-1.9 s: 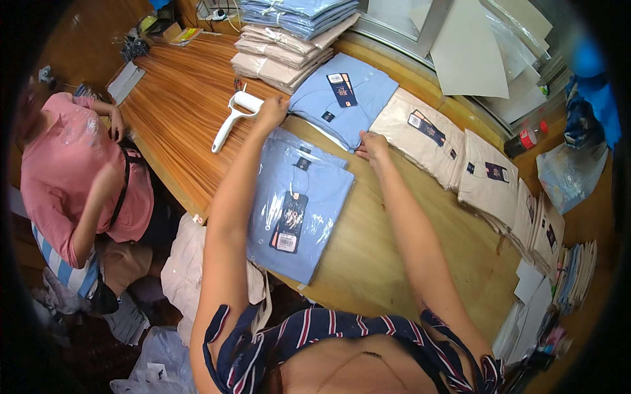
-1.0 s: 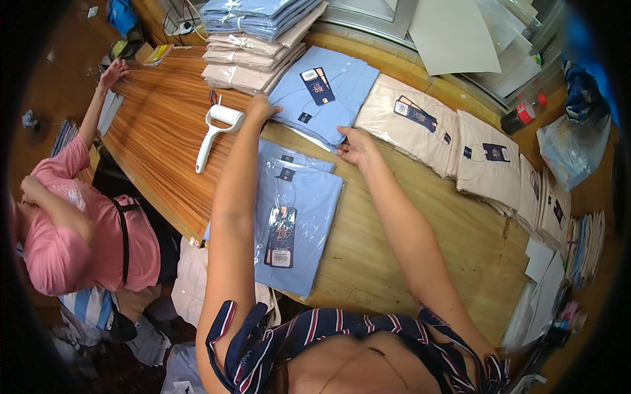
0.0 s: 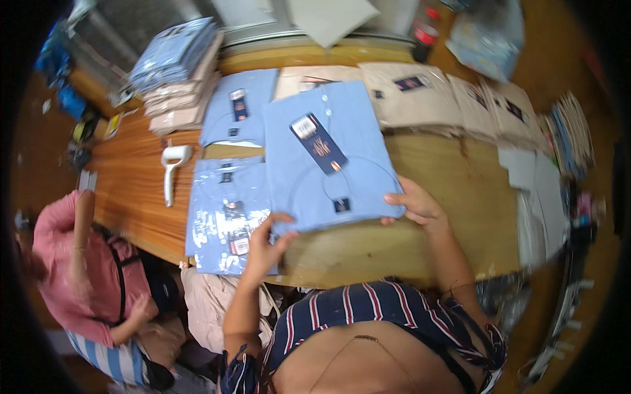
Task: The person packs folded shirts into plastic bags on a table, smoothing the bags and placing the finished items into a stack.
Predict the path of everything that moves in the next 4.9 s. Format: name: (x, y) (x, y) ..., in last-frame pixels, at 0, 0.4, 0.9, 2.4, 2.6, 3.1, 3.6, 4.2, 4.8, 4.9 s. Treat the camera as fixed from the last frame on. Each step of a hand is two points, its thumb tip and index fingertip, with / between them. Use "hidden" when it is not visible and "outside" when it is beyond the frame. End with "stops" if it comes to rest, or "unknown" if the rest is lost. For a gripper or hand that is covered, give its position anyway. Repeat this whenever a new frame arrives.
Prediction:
folded light blue shirt with tag: (330, 158) (444, 226) (437, 223) stops
clear plastic bag: hidden hidden (517, 228) (551, 230) (532, 237) (493, 206) (500, 198) (447, 155) (420, 137) (421, 144)
left hand: (295, 231)/(289, 218) (402, 282)/(410, 269) (453, 265)/(459, 252) (506, 245)/(515, 210) (539, 203)/(540, 175) (520, 155)/(499, 103) (473, 130)/(493, 108) (475, 70)/(494, 70) (390, 153)/(382, 153) (388, 158)/(384, 158)
right hand: (387, 197)/(375, 181) (476, 256)/(476, 244) (518, 233)/(523, 227) (567, 207)/(569, 195) (547, 210)/(555, 186) (548, 153)/(544, 148) (559, 147)/(558, 142) (552, 118)/(560, 120) (454, 161)/(451, 157) (453, 160)/(451, 159)

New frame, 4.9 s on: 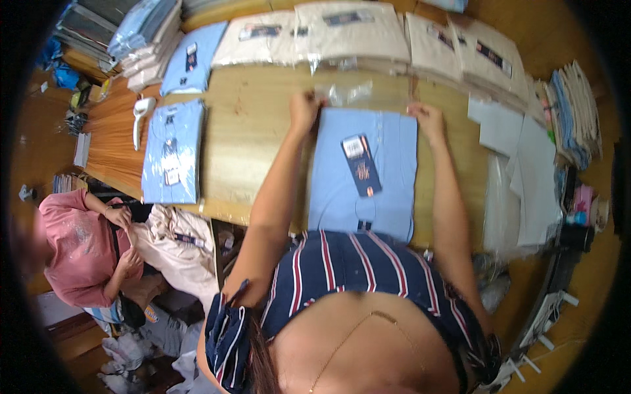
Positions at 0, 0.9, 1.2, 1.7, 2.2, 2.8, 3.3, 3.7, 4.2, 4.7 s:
folded light blue shirt with tag: (363, 171) (363, 171) (363, 171) (363, 171) (363, 171) (363, 171) (363, 171) (363, 171) (363, 171) (357, 194)
clear plastic bag: (365, 87) (387, 103) (366, 98) (369, 97) (377, 96) (359, 124) (365, 128) (363, 134) (368, 153) (357, 191)
left hand: (322, 100)/(319, 100) (330, 131)/(332, 130) (321, 139)/(321, 141) (341, 180)/(340, 168) (348, 174)/(344, 166) (316, 181)/(319, 170) (333, 181)/(332, 178) (260, 182)/(258, 183) (310, 182)/(311, 184) (304, 242)/(303, 245)
right hand: (410, 108)/(407, 106) (434, 143)/(435, 138) (426, 143)/(429, 139) (419, 164)/(419, 161) (428, 146)/(429, 142) (416, 161)/(417, 151) (418, 161)/(418, 150) (415, 160)/(415, 154) (415, 184)/(414, 180) (405, 233)/(406, 233)

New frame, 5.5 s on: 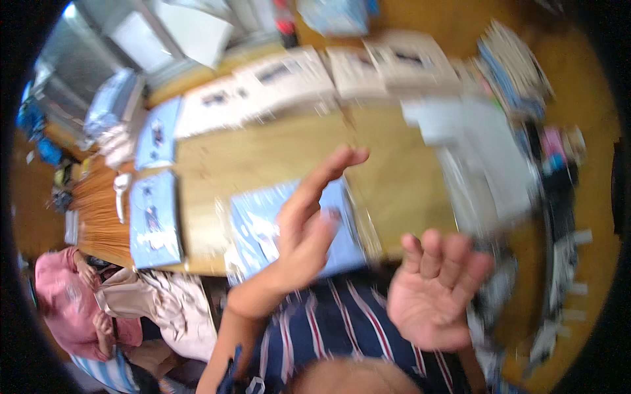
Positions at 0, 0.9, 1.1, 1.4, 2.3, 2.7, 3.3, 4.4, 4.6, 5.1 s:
folded light blue shirt with tag: (294, 229) (294, 229) (294, 229) (280, 212) (297, 129) (328, 139) stops
clear plastic bag: (294, 229) (294, 229) (294, 229) (284, 211) (297, 119) (329, 151) stops
left hand: (362, 225)/(357, 186) (377, 370)/(404, 355) (344, 306)/(361, 278) (306, 160)/(303, 140) (217, 52)/(215, 38) (271, 243)/(279, 233) (263, 224)/(276, 222) (369, 203)/(386, 194) (369, 203)/(389, 196) (358, 205)/(376, 196)
right hand: (429, 315)/(429, 257) outside (354, 340)/(311, 312) (375, 252)/(366, 245) (385, 54)/(377, 47) (405, 215)/(403, 213) (417, 250)/(413, 244) (387, 234)/(385, 229) (389, 232)/(388, 227) (359, 220)/(362, 214)

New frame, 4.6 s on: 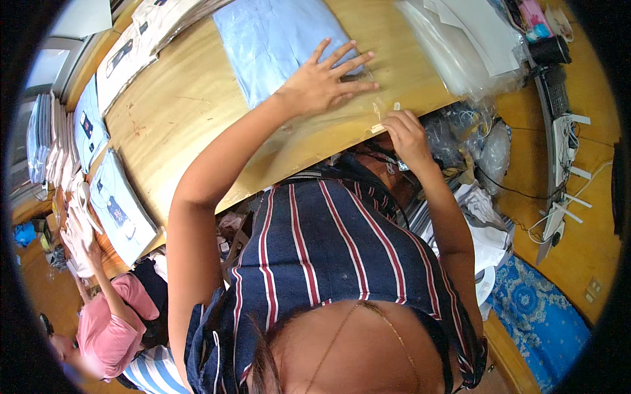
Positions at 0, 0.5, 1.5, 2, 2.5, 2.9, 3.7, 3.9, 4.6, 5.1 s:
clear plastic bag: (290, 53) (291, 57) (291, 53) (289, 56) (289, 54) (285, 52) (287, 46) (285, 41) (283, 39) (281, 37)
left hand: (357, 98)/(377, 85) (344, 104)/(362, 89) (322, 106)/(342, 91) (322, 102)/(342, 85) (302, 103)/(317, 81) (295, 103)/(311, 79) (267, 126)/(261, 121) (242, 89)/(247, 93) (239, 78)/(234, 70) (268, 77)/(250, 54)
right hand: (389, 126)/(386, 121) (352, 120)/(353, 113) (327, 133)/(328, 118) (330, 154)/(328, 142) (297, 156)/(289, 147) (321, 175)/(312, 162) (381, 46)/(381, 45) (357, 12)/(355, 14) (337, 16)/(339, 11) (313, 48)/(310, 17)

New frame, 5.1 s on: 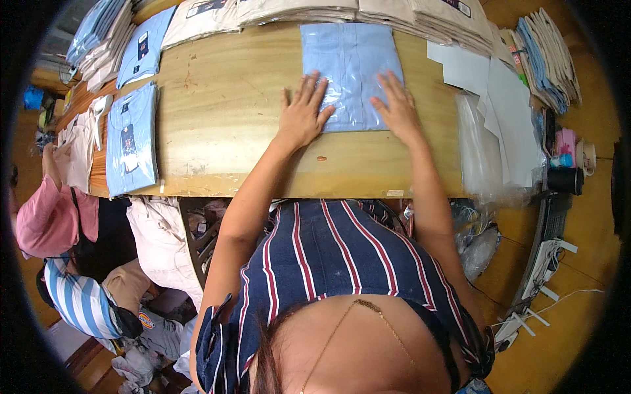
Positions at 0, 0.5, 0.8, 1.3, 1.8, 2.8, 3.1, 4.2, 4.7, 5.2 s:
folded light blue shirt with tag: (352, 77) (353, 67) (368, 85) (352, 130) (350, 130) (124, 152) (125, 142) (120, 128) stops
clear plastic bag: (352, 77) (353, 67) (368, 85) (352, 130) (350, 130) (124, 152) (125, 142) (120, 128) stops
left hand: (327, 106)/(324, 79) (297, 101)/(302, 87) (294, 46)/(276, 40) (358, 108)/(347, 83) (346, 110)/(330, 84) (121, 181)/(103, 201) (108, 144)/(117, 144) (135, 78)/(129, 81) stops
right hand: (375, 101)/(386, 75) (410, 123)/(415, 95) (449, 59)/(463, 48) (362, 98)/(371, 77) (390, 92)/(408, 73) (153, 142)/(171, 121) (146, 142)/(159, 114) (156, 70)/(177, 56) (152, 52)/(158, 56) (154, 55)/(155, 48)

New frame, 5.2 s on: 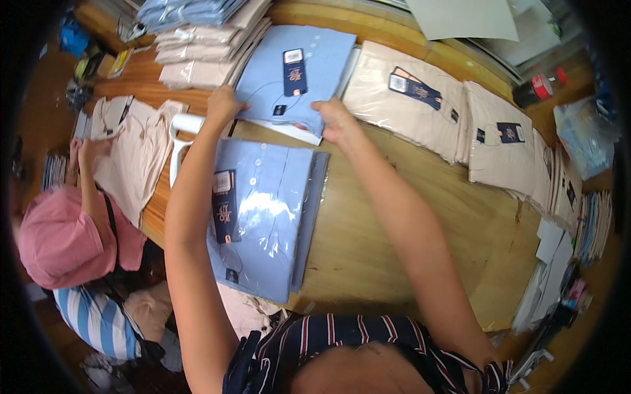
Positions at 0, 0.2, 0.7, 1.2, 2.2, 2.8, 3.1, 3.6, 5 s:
folded light blue shirt with tag: (294, 79) (293, 70) (439, 237) (437, 256) (465, 282) stops
clear plastic bag: hidden hidden hidden (528, 303) (528, 303) (528, 303) (528, 305) (536, 314) hidden
left hand: (247, 107)/(230, 99) (238, 94)/(222, 92) (372, 299)/(367, 292) (391, 315)/(400, 293) (465, 331)/(471, 316) (456, 327)/(462, 315) (437, 328)/(445, 316) (442, 318)/(451, 309) (537, 312)/(548, 295)
right hand: (309, 102)/(307, 86) (313, 91)/(313, 72) (460, 291)/(464, 258) (519, 295)/(526, 290) (530, 276)/(536, 273) (524, 279)/(524, 280) (535, 284)/(531, 288) (531, 293)/(537, 289) unknown

